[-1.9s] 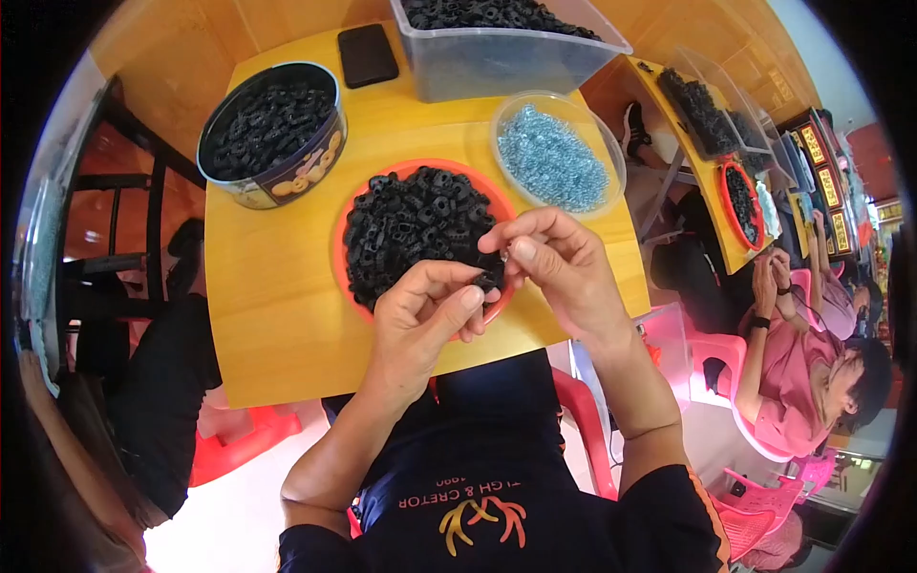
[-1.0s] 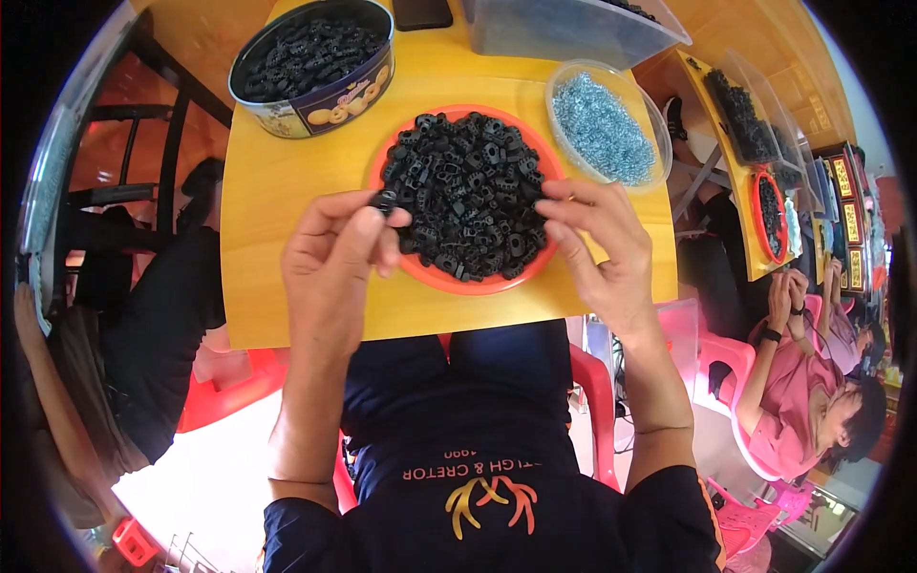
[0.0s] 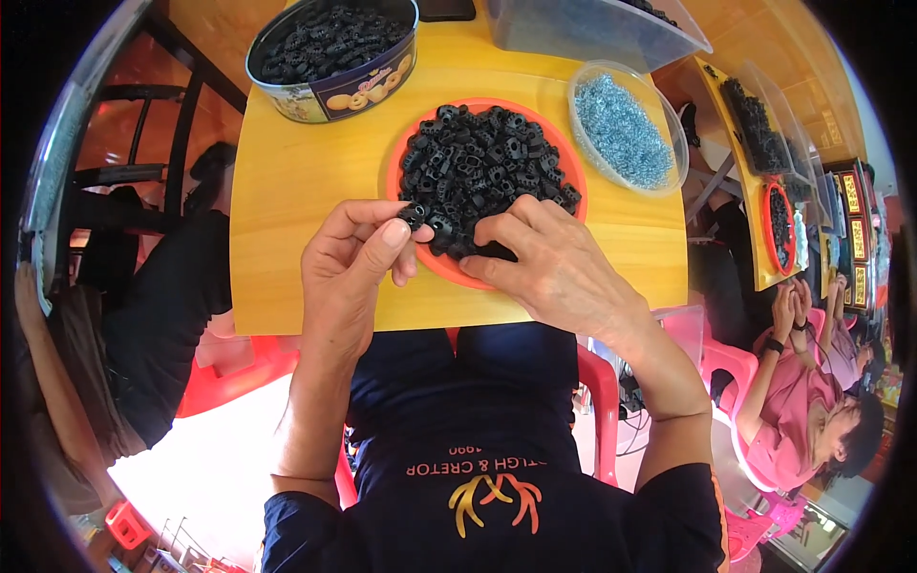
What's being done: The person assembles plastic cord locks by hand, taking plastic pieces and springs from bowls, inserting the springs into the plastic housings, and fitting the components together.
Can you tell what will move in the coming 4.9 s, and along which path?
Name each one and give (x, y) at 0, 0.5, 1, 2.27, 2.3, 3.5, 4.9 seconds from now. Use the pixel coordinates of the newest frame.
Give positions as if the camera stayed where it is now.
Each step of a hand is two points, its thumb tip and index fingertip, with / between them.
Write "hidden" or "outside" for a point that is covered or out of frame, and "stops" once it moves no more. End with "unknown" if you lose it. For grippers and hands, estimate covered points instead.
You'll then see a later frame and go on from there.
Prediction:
black plastic cord lock housing: (411, 216) (414, 227) (417, 238) (527, 220) (528, 220) (538, 246) (527, 251)
small metal spring: (418, 211) (421, 221) (424, 232) (534, 215) (535, 215) hidden hidden
black plastic cord lock plunger: hidden hidden hidden (555, 217) (552, 220) (549, 247) hidden
right hand: (499, 280)/(483, 264) (517, 246)/(515, 234) (521, 232)/(525, 219) (565, 229)/(555, 201) (563, 232)/(552, 204) (562, 247)/(563, 238) (530, 241)/(561, 261)

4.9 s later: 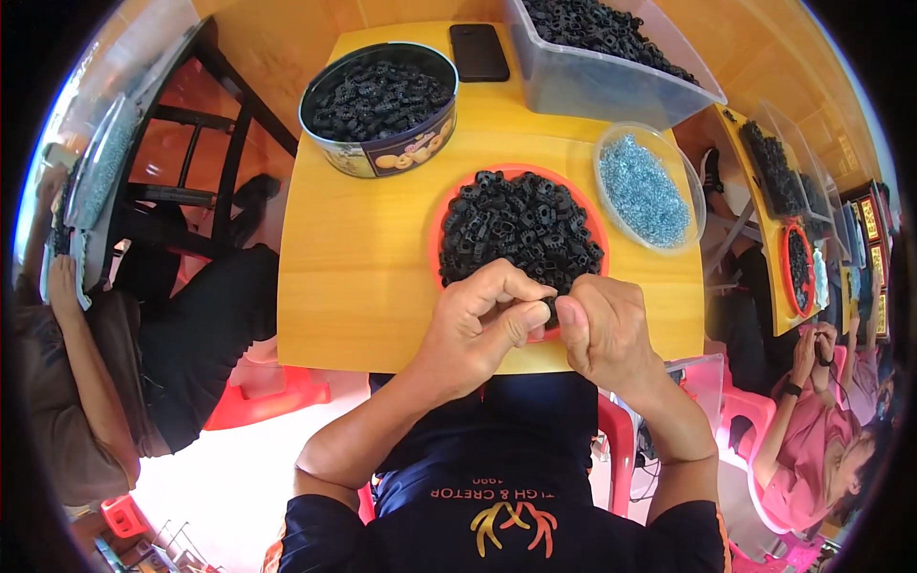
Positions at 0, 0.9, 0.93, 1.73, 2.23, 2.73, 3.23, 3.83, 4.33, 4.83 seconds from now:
black plastic cord lock housing: (549, 308) (546, 309) (546, 310) (547, 276) (546, 290) hidden hidden hidden hidden hidden
left hand: (539, 310)/(543, 301) (534, 291)/(538, 294) (535, 294)/(539, 298) (537, 277)/(543, 262) (530, 266)/(515, 300) (532, 269)/(513, 301) (391, 77)/(375, 91) (414, 266)/(415, 252) (438, 291)/(438, 276) (464, 298)/(464, 277)
right hand: (552, 299)/(579, 317) (541, 307)/(573, 315) (540, 309)/(573, 317) (580, 272)/(571, 281) (554, 279)/(560, 290) (526, 306)/(556, 311) (566, 250)/(583, 253) (500, 302)/(502, 282) (495, 290)/(493, 276) (509, 284)/(513, 268)

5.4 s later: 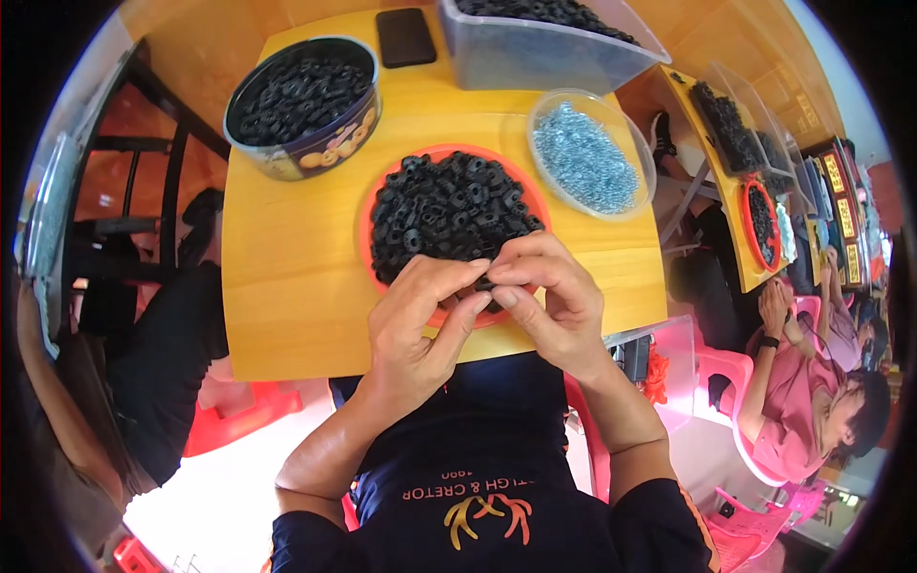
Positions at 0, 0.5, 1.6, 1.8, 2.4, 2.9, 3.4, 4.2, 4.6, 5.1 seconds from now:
black plastic cord lock housing: (484, 284) (514, 279) (484, 273) (478, 272) (509, 264) (504, 288) (492, 382) (422, 376) (420, 361) (435, 327)
small metal spring: hidden hidden hidden (595, 169) (545, 244) (517, 282) (482, 321) (430, 376) (427, 362) (443, 326)
left hand: (480, 298)/(480, 267) (507, 296)/(507, 269) (481, 286)/(482, 262) (479, 286)/(481, 259) (504, 279)/(509, 252) (497, 304)/(499, 282) (481, 389)/(488, 371) (418, 385)/(422, 365) (415, 372)/(416, 353) (429, 337)/(430, 315)
right hand: (497, 293)/(496, 275) (526, 290)/(527, 272) (593, 184)/(596, 170) (601, 180)/(604, 166) (562, 250)/(561, 234) (536, 292)/(535, 277) (507, 390)/(514, 368) (473, 291)/(470, 274) (472, 273)/(465, 258) (489, 260)/(499, 247)

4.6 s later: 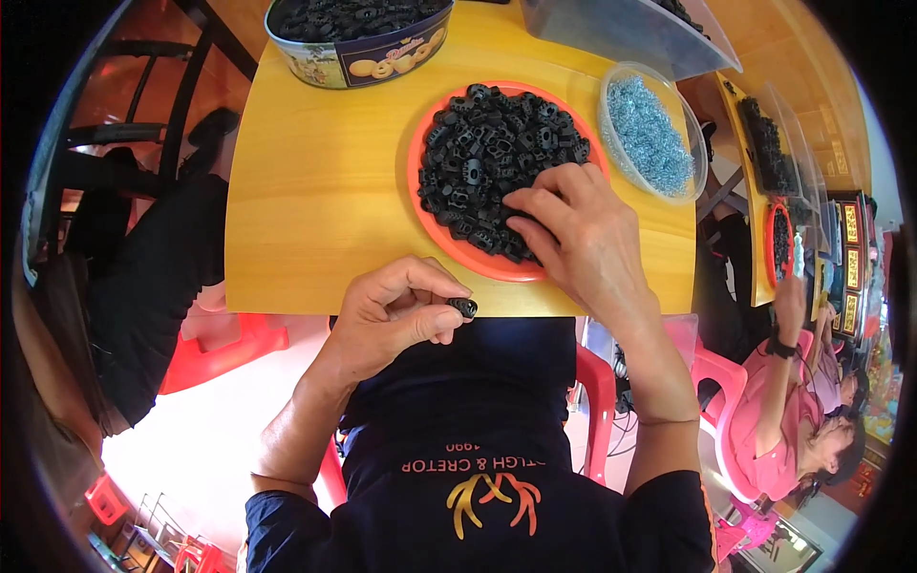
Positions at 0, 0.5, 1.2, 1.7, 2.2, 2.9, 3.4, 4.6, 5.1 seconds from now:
black plastic cord lock housing: (461, 307) (494, 268) (566, 210) (567, 210) (561, 211) (564, 222) (557, 242) (544, 212) (572, 229)
small metal spring: (470, 308) (503, 269) hidden hidden hidden hidden hidden hidden hidden
black plastic cord lock plunger: hidden (567, 194) (594, 200) (588, 210) (577, 215) (575, 225) hidden hidden hidden
left hand: (453, 317)/(459, 296) (485, 279)/(490, 254) (557, 219)/(559, 200) (557, 216)/(559, 198) (556, 216)/(556, 198) (554, 223)/(553, 210) (548, 247)/(548, 233) (539, 219)/(539, 200) (559, 232)/(564, 218)
right hand: (530, 220)/(528, 202) (561, 208)/(575, 197) (611, 202)/(599, 178) (591, 229)/(603, 199) (581, 229)/(594, 204) (584, 233)/(597, 221) (571, 255)/(586, 249) (590, 220)/(590, 229) (578, 231)/(580, 244)

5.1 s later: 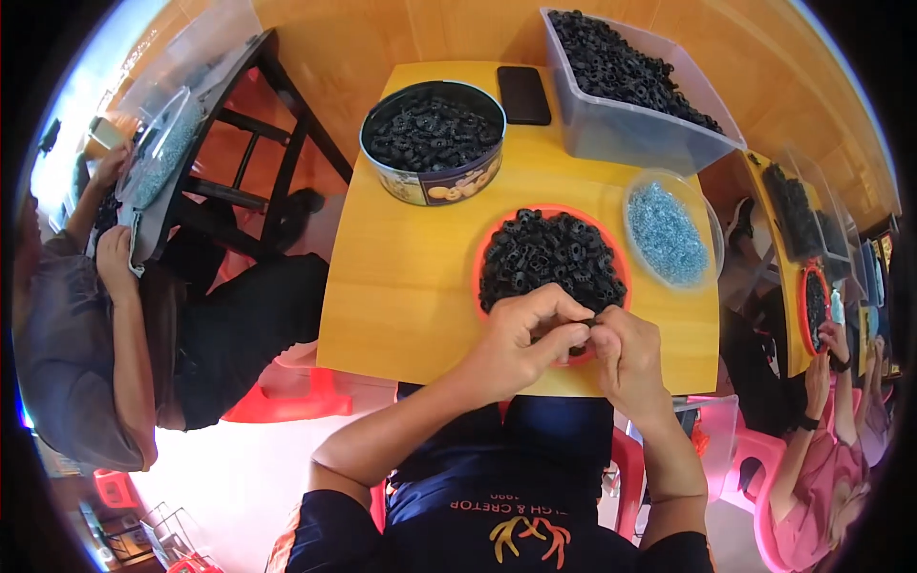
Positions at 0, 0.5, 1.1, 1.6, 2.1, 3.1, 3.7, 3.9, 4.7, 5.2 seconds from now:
black plastic cord lock housing: hidden hidden hidden hidden (589, 311) (583, 333) (574, 324) (572, 323) (575, 340) (550, 419)
small metal spring: hidden hidden hidden hidden hidden hidden (687, 251) (694, 246) (588, 342) (556, 421)
left hand: (575, 326)/(580, 315) (415, 151)/(414, 129) (528, 332)/(544, 318) (546, 329)/(559, 316) (577, 325)/(582, 299) (576, 340)/(582, 323) (566, 328)/(569, 312) (565, 328)/(568, 313) (566, 347)/(572, 328) (541, 424)/(551, 412)
right hand: (593, 325)/(596, 335) (633, 320)/(640, 320) (607, 324)/(604, 309) (602, 324)/(599, 307) (604, 315)/(596, 300) (652, 295)/(647, 287) (691, 258)/(697, 251) (694, 254)/(698, 246) (599, 349)/(603, 340) (588, 376)/(596, 363)

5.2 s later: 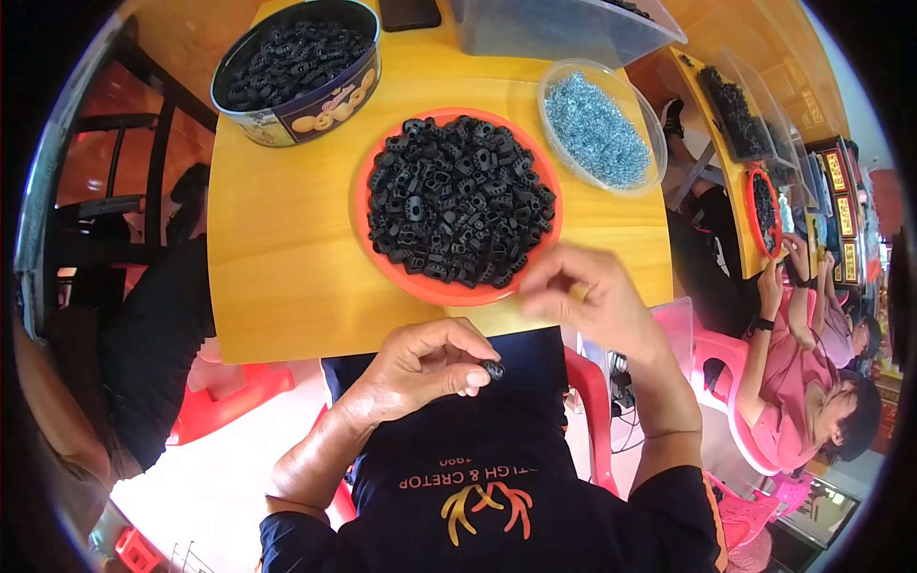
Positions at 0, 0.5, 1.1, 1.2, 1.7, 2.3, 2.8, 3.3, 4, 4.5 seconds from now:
black plastic cord lock housing: (491, 370) (450, 330) (447, 309) (447, 309) (446, 304) (445, 298) (484, 271) (491, 264) (491, 252) (487, 245)
small metal spring: (499, 371) (457, 330) (454, 308) (454, 308) (453, 303) (452, 298) (491, 268) hidden hidden hidden
left hand: (482, 378)/(491, 360) (443, 341)/(444, 320) (440, 320)/(442, 298) (440, 319)/(442, 297) unknown
right hand: (527, 310)/(534, 292) (547, 232)/(542, 222) (524, 234)/(522, 221) (524, 235)/(523, 222) (515, 240)/(516, 223) (519, 232)/(514, 213) (525, 246)/(512, 233) (515, 257)/(512, 240) (532, 243)/(517, 225) (519, 258)/(514, 231)

